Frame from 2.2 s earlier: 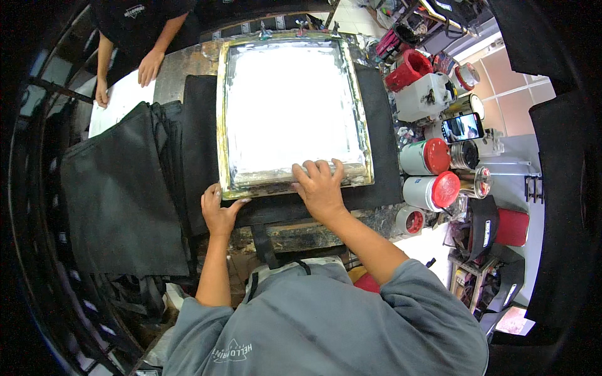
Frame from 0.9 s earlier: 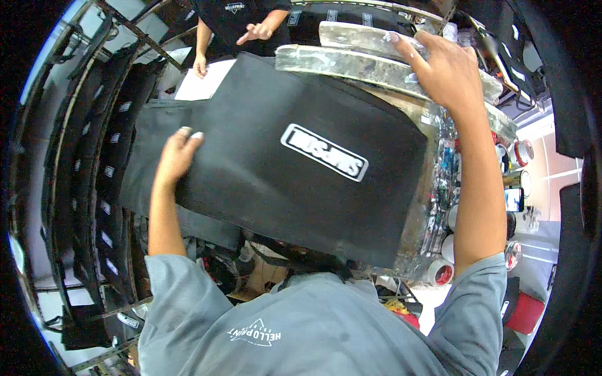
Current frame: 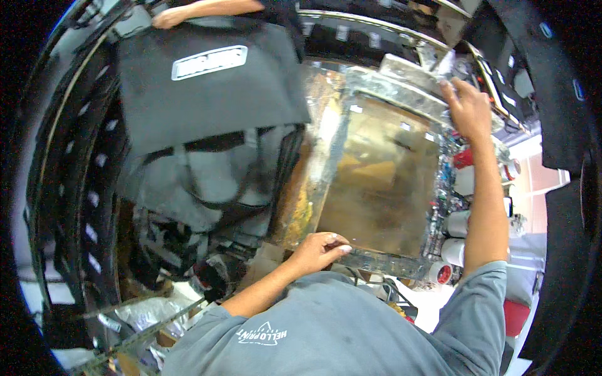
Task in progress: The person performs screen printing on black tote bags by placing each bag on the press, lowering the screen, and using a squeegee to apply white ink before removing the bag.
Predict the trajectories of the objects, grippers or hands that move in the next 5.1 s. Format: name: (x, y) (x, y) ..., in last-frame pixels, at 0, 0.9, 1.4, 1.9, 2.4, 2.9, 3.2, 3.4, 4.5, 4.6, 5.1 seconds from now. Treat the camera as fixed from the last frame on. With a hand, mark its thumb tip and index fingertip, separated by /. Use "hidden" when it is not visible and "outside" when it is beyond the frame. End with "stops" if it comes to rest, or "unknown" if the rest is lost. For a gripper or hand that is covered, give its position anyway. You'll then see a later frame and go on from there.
wooden screen printing frame: (409, 94) (399, 141) (395, 142) (394, 143) (392, 130) (410, 111) (409, 121) (417, 121) (434, 90) (433, 90) (433, 98)
wooden squeegee: (433, 83) (415, 162) (411, 162) (409, 164) (408, 134) (432, 97) (432, 105) (438, 106) (446, 75) (441, 72) (435, 73)
black tote bag: (198, 183) (198, 183) (198, 183) (198, 183) (198, 183) (191, 162) (188, 158) (194, 159) (373, 181) (372, 179) (379, 180)
left hand: (348, 248)/(346, 245) (365, 190)/(371, 193) (364, 190)/(369, 194) (365, 189)/(369, 193) (328, 208)/(319, 193) (265, 173)/(252, 158) (251, 161)/(238, 157) (255, 153)/(242, 155) (391, 202)/(392, 168) (391, 202)/(392, 168) (396, 191)/(391, 152)
right hand: (441, 85)/(451, 83) (402, 169)/(419, 163) (403, 170)/(419, 167) (402, 173)/(418, 168) (426, 142)/(442, 131) (431, 98)/(445, 94) (424, 103)/(439, 104) (427, 99)/(441, 100) (449, 60)/(457, 85) (441, 48)/(454, 82) (432, 56)/(449, 85)

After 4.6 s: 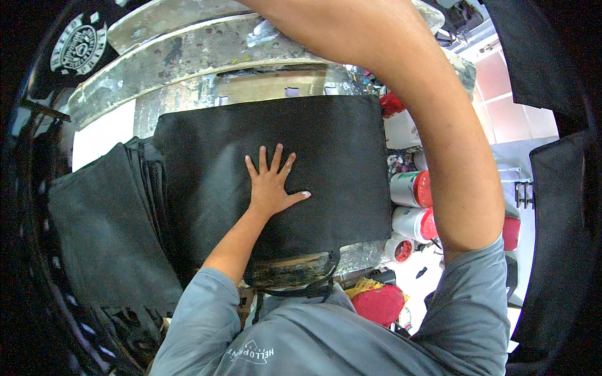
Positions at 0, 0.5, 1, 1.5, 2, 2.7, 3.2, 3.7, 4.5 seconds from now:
wooden screen printing frame: (249, 52) (260, 66) (274, 152) (275, 144) (272, 151) (272, 151) (274, 150) (265, 147) (260, 94)
wooden squeegee: (240, 8) (233, 18) (284, 153) (281, 155) (268, 122) (276, 200) (282, 214) (274, 197) (276, 69)
black tote bag: (275, 177) (275, 185) (277, 251) (277, 251) (277, 251) (277, 251) (277, 251) (277, 251) (276, 177)
left hand: (308, 195)/(294, 154) (303, 188)/(278, 142) (184, 243)/(223, 221) (195, 237)/(229, 226) (245, 138)/(228, 119) (257, 207)/(239, 197) (232, 238)/(210, 219) (206, 224)/(175, 202) (193, 242)/(203, 251)
right hand: outside/(298, 9) outside/(292, 19) (294, 171)/(293, 143) (287, 163)/(282, 146) (284, 124)/(275, 112) (292, 195)/(287, 190) (275, 227)/(287, 206) (270, 210)/(292, 179) (243, 78)/(315, 60)

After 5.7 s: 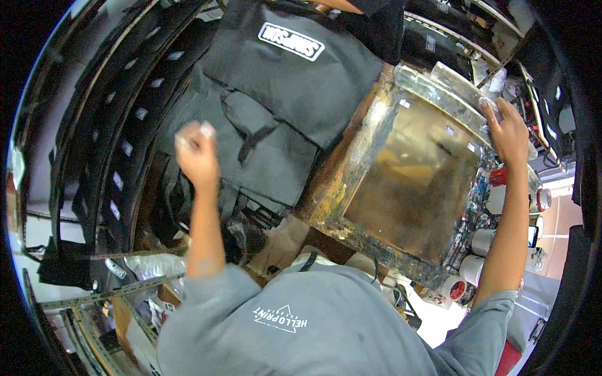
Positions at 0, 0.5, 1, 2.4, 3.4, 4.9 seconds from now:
wooden screen printing frame: (451, 108) (452, 100) (443, 104) (466, 109) (468, 113) (433, 144)
wooden squeegee: (482, 102) (477, 96) (470, 93) (488, 93) (483, 97) (436, 162)
black tote bag: (249, 150) (239, 120) (232, 128) hidden (408, 175) (400, 218)
left hand: (212, 128)/(204, 128) (313, 158)/(289, 135) (303, 149)/(300, 148) unknown
right hand: (483, 102)/(497, 102) (480, 99)/(492, 97) (482, 104)/(497, 99) (481, 81)/(493, 100) (480, 82)/(490, 103) (444, 175)/(444, 160)

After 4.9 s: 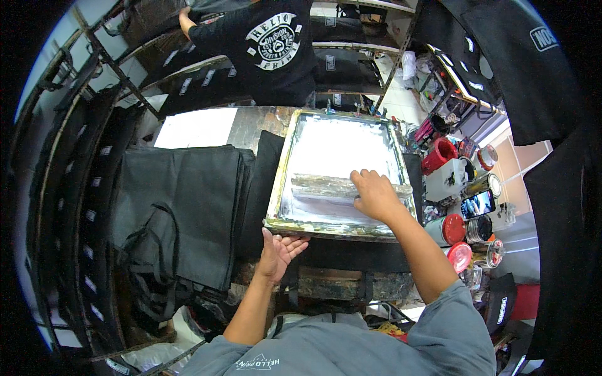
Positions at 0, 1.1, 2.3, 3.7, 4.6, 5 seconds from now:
wooden squeegee: (350, 187) (356, 177) (347, 160) (339, 177) (338, 219) (337, 227)
left hand: (260, 227)/(293, 227) (262, 221)/(290, 225) (260, 230)/(291, 239) (318, 180)/(310, 169) (319, 224)/(310, 197) (290, 248)/(268, 223)
right hand: (363, 196)/(358, 182) (364, 191)/(364, 173) (354, 166)/(348, 153) (360, 182)/(359, 177) (354, 226)/(355, 213) (347, 238)/(348, 225)

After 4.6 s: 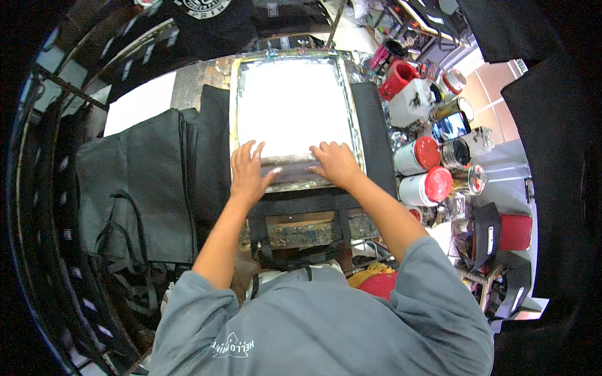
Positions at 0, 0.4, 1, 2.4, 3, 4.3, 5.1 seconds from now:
wooden screen printing frame: (293, 118) (293, 118) (294, 119) (296, 56) (297, 62) (288, 53) (285, 56)
wooden squeegee: (296, 160) (296, 169) (300, 167) (296, 26) (294, 29) (291, 23) (284, 31)
black tote bag: (296, 202) (296, 202) (296, 202) (256, 152) (187, 148) (113, 161) hidden
black tote bag: (132, 188) (132, 188) (132, 188) (132, 188) (132, 188) (132, 188) (130, 206)
left hand: (276, 170)/(261, 143) (254, 202)/(224, 182) (246, 198)/(226, 181) (163, 127)/(163, 127) (101, 164)/(99, 162) (204, 273)/(191, 274) (170, 200)/(166, 198)
right hand: (315, 165)/(314, 151) (310, 178)/(309, 164) (311, 177)/(311, 157) (293, 25)/(327, 23) (292, 30)/(328, 29) (314, 26)/(336, 16) (313, 28)/(335, 14)

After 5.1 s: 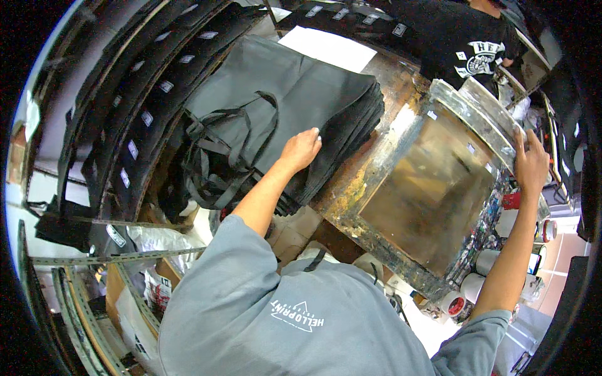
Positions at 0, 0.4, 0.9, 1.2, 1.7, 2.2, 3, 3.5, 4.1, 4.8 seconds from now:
wooden screen printing frame: (475, 122) (482, 115) (489, 134) (491, 138) (492, 141) (498, 139) (490, 151) (449, 172) (444, 171) (443, 173)
wooden squeegee: (499, 113) (504, 111) (506, 117) (506, 120) (508, 126) (516, 124) (506, 136) (444, 191) (456, 160) (447, 169)
black tote bag: (273, 113) (372, 163) (421, 200) (422, 201) (417, 195) (430, 189) (408, 226) stops
left hand: (322, 141)/(317, 136) (425, 203)/(420, 199) (387, 213)/(400, 177) (395, 221)/(400, 214) (420, 224)/(427, 187) (432, 226)/(443, 191) (450, 165)/(445, 140) (376, 168)/(383, 187) (382, 178)/(377, 210) (433, 160)/(425, 146)
right hand: (517, 131)/(529, 131) (519, 125)/(531, 125) (520, 124)/(530, 142) (518, 125)/(528, 138) (507, 124)/(520, 131) (519, 116)/(527, 139) (504, 133)/(517, 142) (447, 209)/(457, 195) (458, 173)/(464, 160) (455, 180)/(456, 175)

